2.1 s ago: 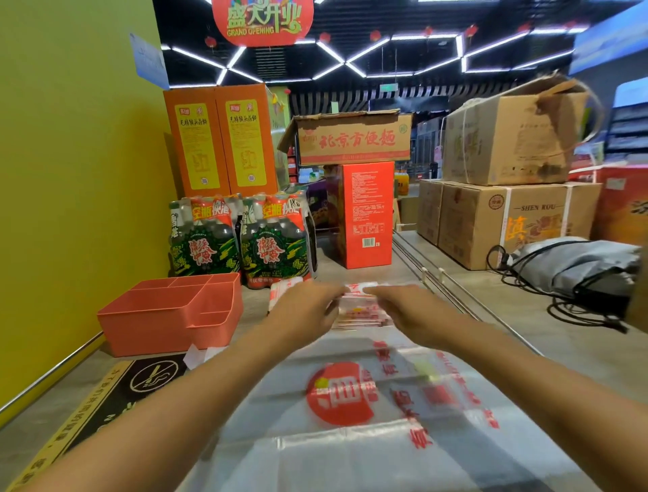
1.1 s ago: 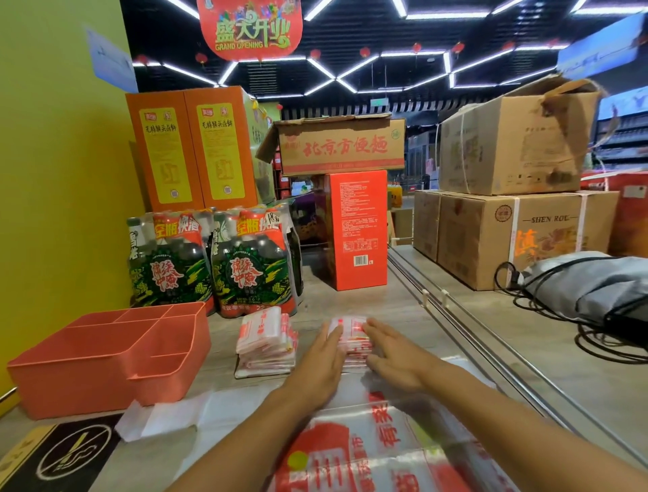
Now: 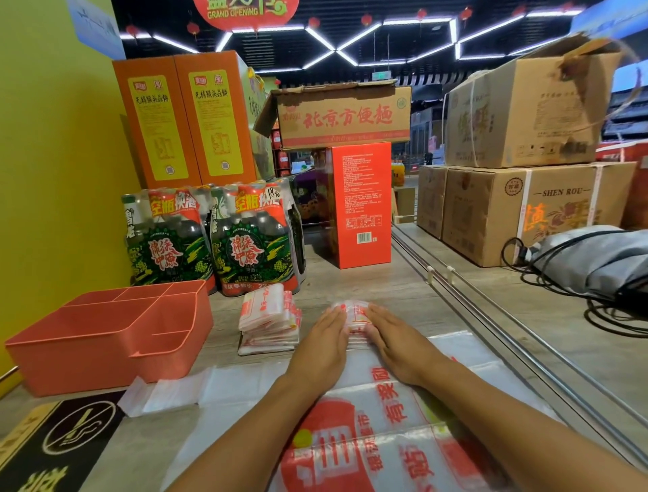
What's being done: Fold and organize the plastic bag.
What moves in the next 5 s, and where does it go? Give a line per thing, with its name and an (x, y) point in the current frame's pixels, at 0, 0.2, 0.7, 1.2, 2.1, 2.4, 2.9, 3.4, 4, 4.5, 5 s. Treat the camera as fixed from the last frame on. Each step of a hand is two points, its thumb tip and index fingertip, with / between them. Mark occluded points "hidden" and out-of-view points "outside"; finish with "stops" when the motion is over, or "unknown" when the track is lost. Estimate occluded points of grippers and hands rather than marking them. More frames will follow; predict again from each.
white plastic shopping bag with red logo: (356, 441) (356, 441) (356, 441) (356, 441) (355, 462) (339, 461) (349, 460) (344, 329) (350, 451) outside (377, 490)
small folded white and red plastic bag: (353, 313) (353, 315) (354, 299) stops
left hand: (345, 326)/(342, 304) (347, 325)/(343, 305) (343, 324)/(336, 283) outside outside outside outside/(210, 470) outside (183, 427)/(259, 385) outside/(317, 435) outside/(315, 450)
right hand: (365, 328)/(360, 306) (361, 324)/(357, 308) (366, 321)/(366, 283) outside outside outside outside/(394, 436) outside/(565, 91) (441, 412)/(388, 380) outside/(321, 445) outside/(466, 459)

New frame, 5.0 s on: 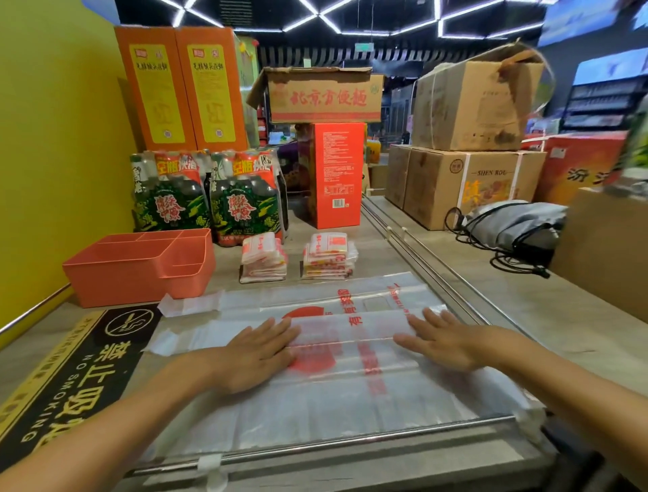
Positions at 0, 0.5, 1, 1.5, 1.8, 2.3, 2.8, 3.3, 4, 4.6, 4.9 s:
white plastic shopping bag with red logo: (339, 365) (326, 361) (327, 348) (327, 353) (326, 355) (320, 359) (308, 361) (298, 341) (298, 335) stops
left hand: (294, 354)/(301, 326) (290, 348)/(296, 326) (291, 346)/(296, 321) (309, 417)/(326, 364) (303, 418)/(315, 380) (296, 389)/(307, 379) (266, 375)/(273, 373) (183, 353)/(200, 348) (275, 386)/(290, 340) (275, 357)/(283, 350) (278, 355)/(294, 336)
right hand: (397, 345)/(393, 332) (385, 315)/(378, 297) (372, 292)/(371, 283) (355, 406)/(332, 365) (351, 405)/(334, 376) (341, 410)/(325, 374) (354, 370)/(340, 361) (382, 320)/(362, 317) (335, 352)/(310, 335) (305, 358)/(294, 342) (318, 345)/(307, 333)

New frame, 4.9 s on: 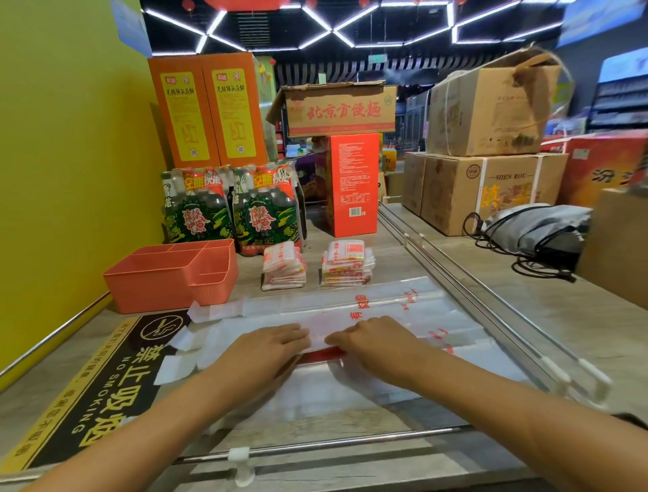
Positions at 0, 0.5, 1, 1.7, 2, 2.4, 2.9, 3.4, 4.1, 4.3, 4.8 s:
white plastic shopping bag with red logo: (322, 337) (329, 337) (334, 340) (314, 337) (322, 337) (338, 336) (332, 343) (331, 342) (299, 343) stops
left hand: (299, 358)/(314, 340) (300, 358)/(315, 342) (297, 359)/(317, 348) (190, 336)/(210, 328) (233, 319)/(246, 292) (308, 371)/(309, 332) (303, 375)/(306, 338) (303, 358)/(305, 330) (270, 357)/(278, 336) (268, 353)/(278, 333) (250, 342)/(273, 325)
right hand: (338, 348)/(326, 337) (469, 340)/(444, 335) (368, 357)/(351, 342) (389, 328)/(398, 331) (386, 320)/(374, 293) (310, 372)/(309, 335) (402, 355)/(400, 332) (375, 335)/(388, 335) (300, 350)/(309, 342) (296, 355)/(298, 344) (305, 341)/(294, 332)

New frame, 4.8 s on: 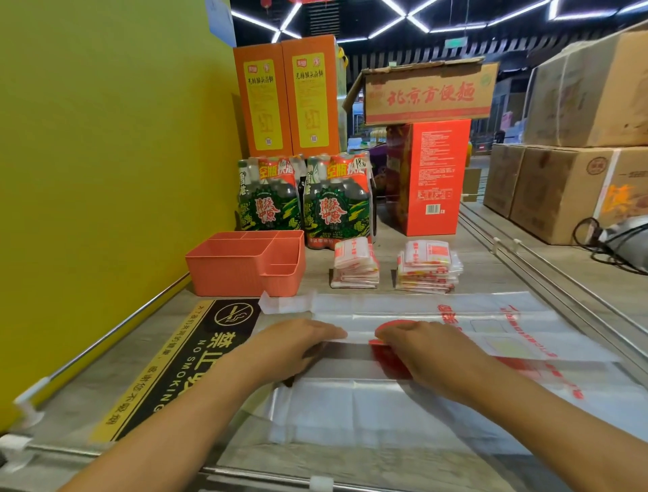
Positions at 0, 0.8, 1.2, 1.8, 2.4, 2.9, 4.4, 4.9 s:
white plastic shopping bag with red logo: (375, 357) (439, 352) (442, 355) (449, 355) (445, 354) (443, 354) (454, 355) (440, 351)
left hand: (322, 344)/(347, 328) (270, 318)/(302, 290) (326, 337)/(331, 305) (327, 349)/(333, 338) (294, 321)/(303, 317) (296, 314)/(300, 300) (342, 339)/(346, 328) (303, 323)/(311, 300)
right hand: (385, 353)/(371, 339) (363, 381)/(354, 345) (357, 382)/(350, 346) (356, 383)/(345, 341) (341, 387)/(327, 347) (342, 387)/(329, 347) (346, 386)/(334, 337) (354, 382)/(342, 342)

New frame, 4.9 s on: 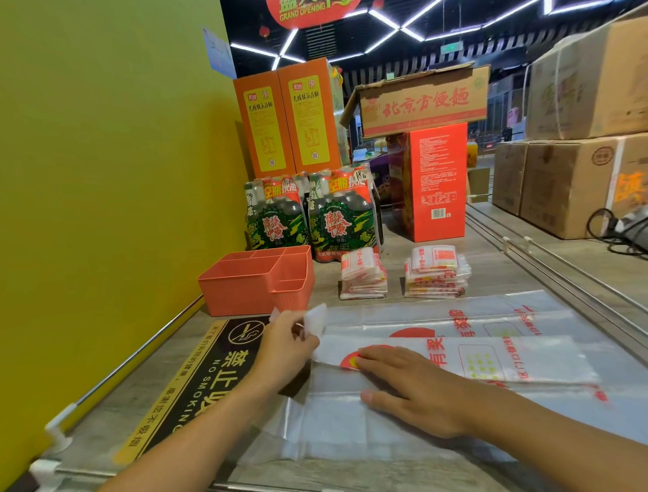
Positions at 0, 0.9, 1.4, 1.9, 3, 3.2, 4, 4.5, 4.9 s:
white plastic shopping bag with red logo: (451, 357) (454, 357) (452, 358) (454, 357) (456, 358) (456, 358) (433, 353) (435, 355) (443, 357)
left hand: (312, 337)/(318, 314) (344, 364)/(357, 349) (318, 333)/(326, 324) (323, 324)/(325, 306) (352, 352)/(359, 337) (334, 347)/(337, 317) (327, 338)/(308, 316) (330, 341)/(317, 322) (356, 350)/(376, 320)
right hand: (364, 393)/(351, 353) (369, 391)/(364, 345) (365, 397)/(356, 352) (366, 398)/(359, 345) (368, 398)/(358, 352) (374, 389)/(363, 336) (384, 394)/(372, 352) (383, 398)/(368, 354) (379, 399)/(363, 354)

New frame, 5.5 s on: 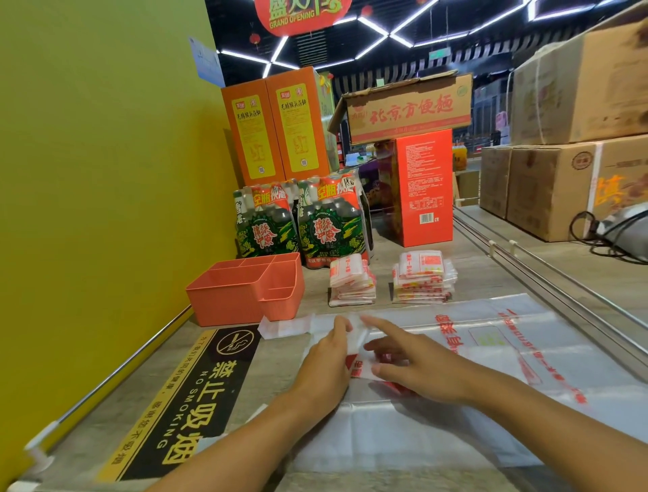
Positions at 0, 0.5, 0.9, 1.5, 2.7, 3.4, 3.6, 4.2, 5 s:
white plastic shopping bag with red logo: (425, 360) (393, 363) (398, 366) (422, 361) (424, 360) (366, 353) (355, 354) (378, 354) (374, 353)
left hand: (342, 359)/(353, 329) (332, 359)/(345, 329) (333, 366)/(354, 333) (378, 385)/(381, 342) (377, 383)/(355, 342) (328, 343)/(325, 321) (314, 335)/(309, 316) (369, 365)/(374, 331) (385, 368)/(366, 329)
right hand: (372, 367)/(359, 312) (391, 371)/(373, 341) (383, 379)/(368, 339) (380, 386)/(372, 343) (383, 381)/(368, 351) (382, 382)/(370, 348) (381, 391)/(368, 358) (382, 390)/(365, 362) (380, 390)/(373, 349)

